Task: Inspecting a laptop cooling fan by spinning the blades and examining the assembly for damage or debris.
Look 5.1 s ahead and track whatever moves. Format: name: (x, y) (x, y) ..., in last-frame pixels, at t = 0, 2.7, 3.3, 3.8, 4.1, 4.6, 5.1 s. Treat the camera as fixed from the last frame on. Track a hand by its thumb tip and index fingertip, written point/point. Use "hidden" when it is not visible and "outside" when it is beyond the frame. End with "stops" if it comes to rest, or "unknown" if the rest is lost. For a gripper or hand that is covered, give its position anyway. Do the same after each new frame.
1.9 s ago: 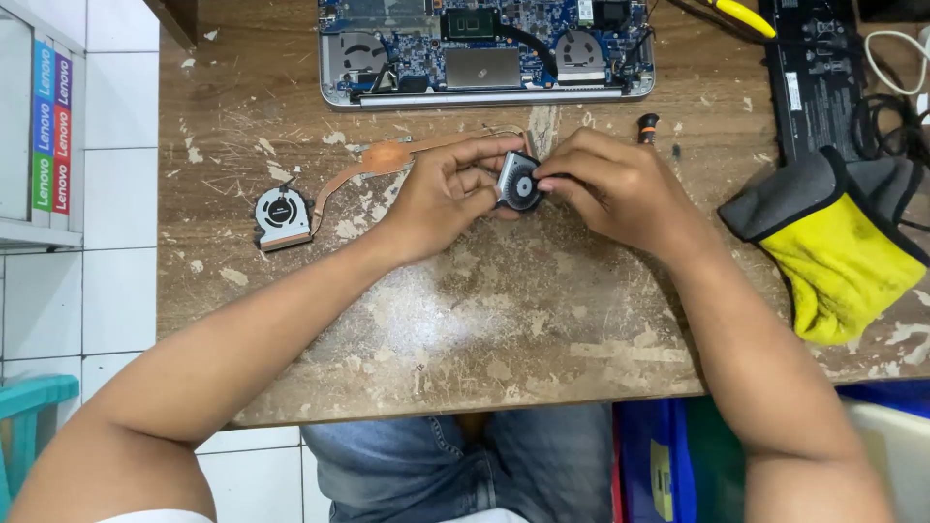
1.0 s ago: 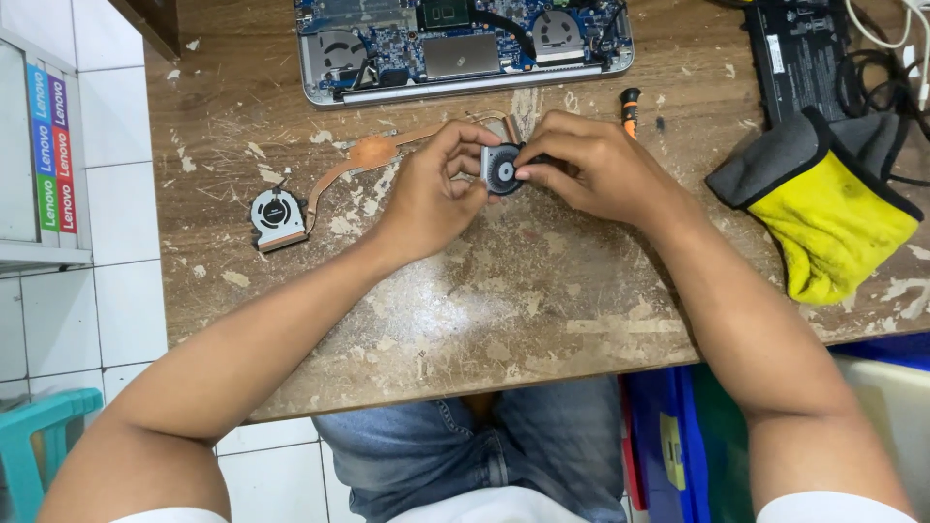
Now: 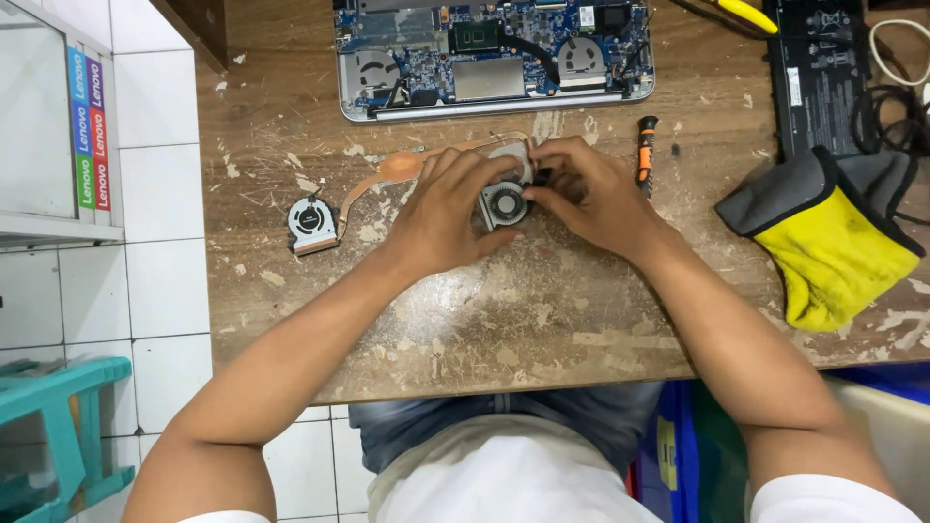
small black brush: (541, 177) (508, 211) stops
left hand: (513, 238)/(517, 166) (519, 221)/(512, 210) (518, 219)/(509, 207) (518, 218)/(511, 206) (518, 217)/(510, 205) (518, 216)/(511, 204) (525, 220)/(517, 207)

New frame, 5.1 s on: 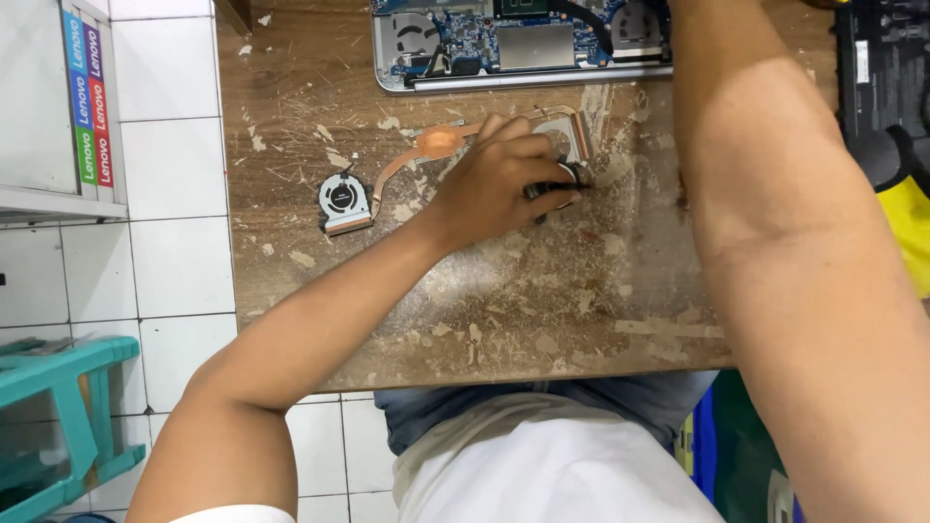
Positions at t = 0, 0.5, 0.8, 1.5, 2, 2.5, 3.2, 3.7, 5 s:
small black brush: (557, 186) (568, 173) (578, 172) (598, 159) (594, 166) (589, 174) (589, 172) (573, 178) (597, 167)
left hand: (577, 199)/(568, 186) (577, 195)/(572, 170) (577, 192)/(565, 164) (572, 224)/(578, 136) (565, 211)/(588, 127) (567, 214)/(585, 124) stops

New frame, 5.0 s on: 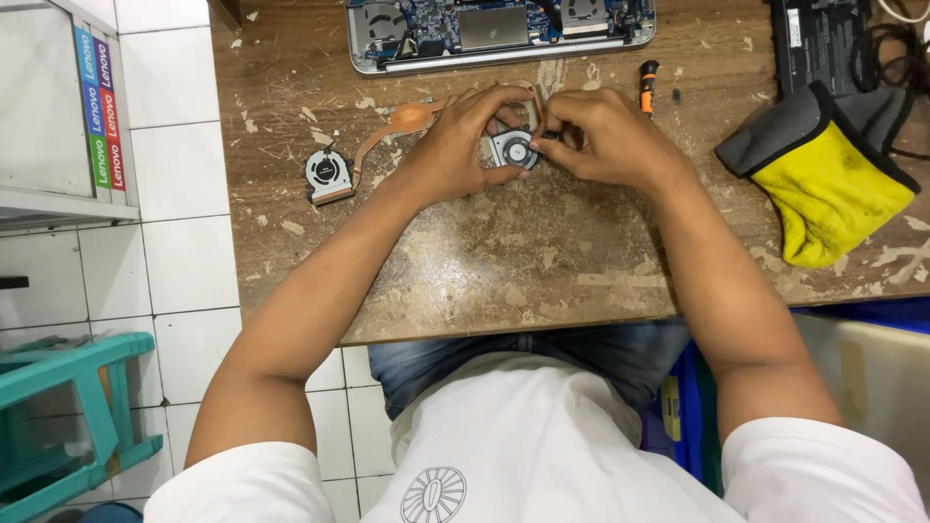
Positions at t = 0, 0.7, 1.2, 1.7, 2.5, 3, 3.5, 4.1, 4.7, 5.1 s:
small black brush: (549, 135) (527, 148) (549, 130) (528, 146) (524, 152) (551, 137) (525, 150) (520, 148) (520, 156) (537, 134)
right hand: (540, 147)/(550, 143) (509, 168)/(523, 161) (538, 144)/(549, 139) (510, 164)/(521, 158) (506, 170)/(523, 164) (537, 155)/(549, 152) (515, 168)/(528, 160) (501, 166)/(512, 159) (514, 165)/(513, 160) (521, 145)/(525, 138)

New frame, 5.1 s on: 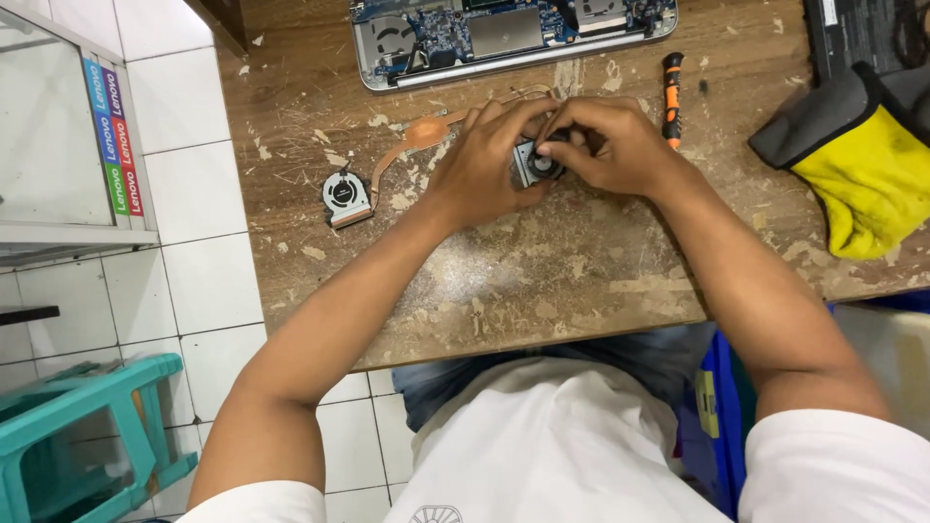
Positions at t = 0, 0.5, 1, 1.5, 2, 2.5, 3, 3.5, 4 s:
detached black and silver cooling fan: (538, 163) (543, 167) (542, 174) (528, 179) (529, 180) (528, 180) (561, 174) (576, 169) (562, 158)
small black brush: (559, 139) (554, 136) (546, 139) (566, 122) (555, 146) (549, 149) (580, 132) (588, 122) (599, 111)
left hand: (550, 192)/(557, 101) (542, 205)/(547, 106) (550, 202)/(553, 102) (559, 213)/(559, 112) (547, 211)/(550, 109) (547, 208)/(546, 85) (585, 202)/(547, 66) (597, 198)/(572, 59) (570, 186)/(575, 128)
right hand: (543, 152)/(547, 145) (535, 150)/(546, 145) (529, 146)/(532, 137) (548, 137)/(551, 131) (528, 158)/(540, 154) (531, 160)/(548, 157) (559, 141)/(571, 137) (569, 131)/(582, 131) (578, 118)/(584, 111)

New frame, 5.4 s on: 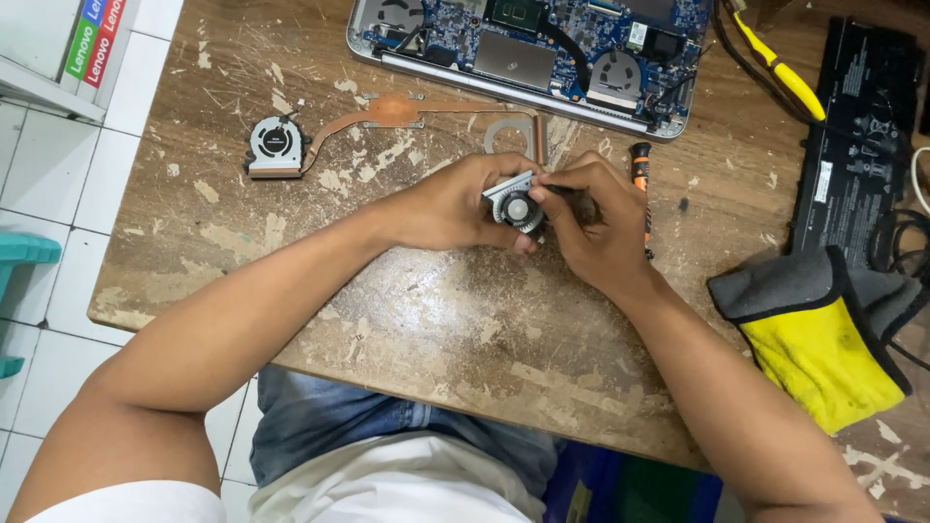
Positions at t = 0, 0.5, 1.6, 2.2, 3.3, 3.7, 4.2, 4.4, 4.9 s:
detached black and silver cooling fan: (516, 205) (526, 193) (537, 188) (530, 172) (531, 187) (530, 188) (527, 173) (525, 171) (527, 203)
small black brush: (559, 190) (581, 166) (583, 163) (571, 180) (593, 166) (586, 175) (580, 193) (576, 196) (570, 189)
left hand: (523, 246)/(556, 197) (524, 170)/(562, 159) (531, 214)/(543, 157) (533, 203)/(533, 147) (527, 200)/(546, 110) (520, 190)/(548, 109) (515, 176)/(531, 87) (516, 179)/(530, 89) (525, 210)/(547, 119)
right hand: (535, 185)/(539, 179) (552, 165)/(564, 156) (555, 167)/(571, 168) (543, 185)/(557, 186) (569, 163)/(586, 165) (560, 171)/(578, 175) (552, 184)/(570, 193) (544, 196)/(563, 198) (547, 193)/(566, 189)

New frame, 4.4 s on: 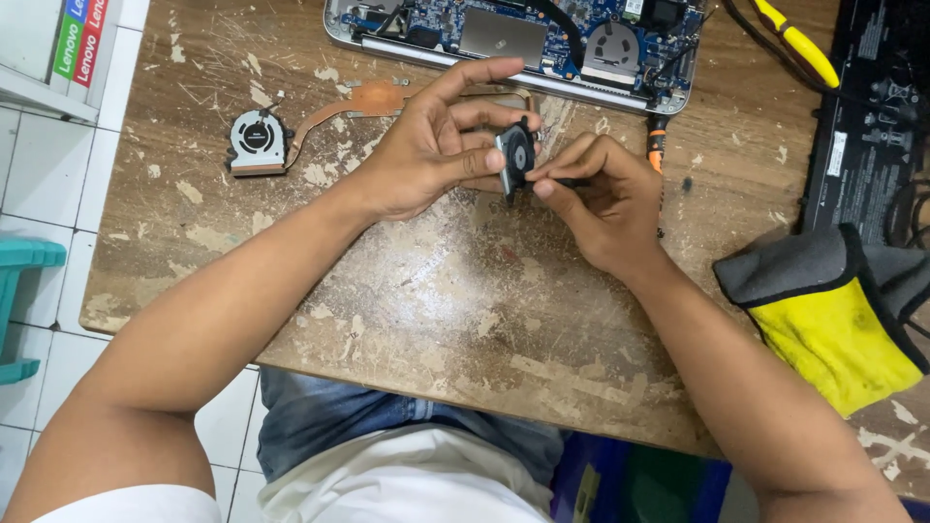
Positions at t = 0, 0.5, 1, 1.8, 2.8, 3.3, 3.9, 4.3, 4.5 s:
detached black and silver cooling fan: (516, 157) (520, 190) (521, 190) (516, 154) (522, 184) (518, 156) (525, 184) (519, 153) (525, 175)
small black brush: (571, 182) (564, 174) (565, 176) (573, 169) (575, 169) (583, 163) (578, 163) (577, 165) (570, 178)
left hand: (507, 166)/(518, 68) (518, 198)/(538, 100) (520, 193)/(536, 97) (506, 165)/(518, 68) (510, 180)/(538, 95) (508, 160)/(515, 58) (522, 198)/(539, 97) (513, 167)/(516, 65) (524, 195)/(534, 88)
right hand: (537, 183)/(557, 184) (539, 179)/(560, 174) (542, 178)/(564, 179) (548, 164)/(569, 170) (546, 164)/(565, 166) (549, 159)/(566, 162) (547, 161)/(566, 161) (544, 164)/(559, 165) (540, 182)/(561, 177)

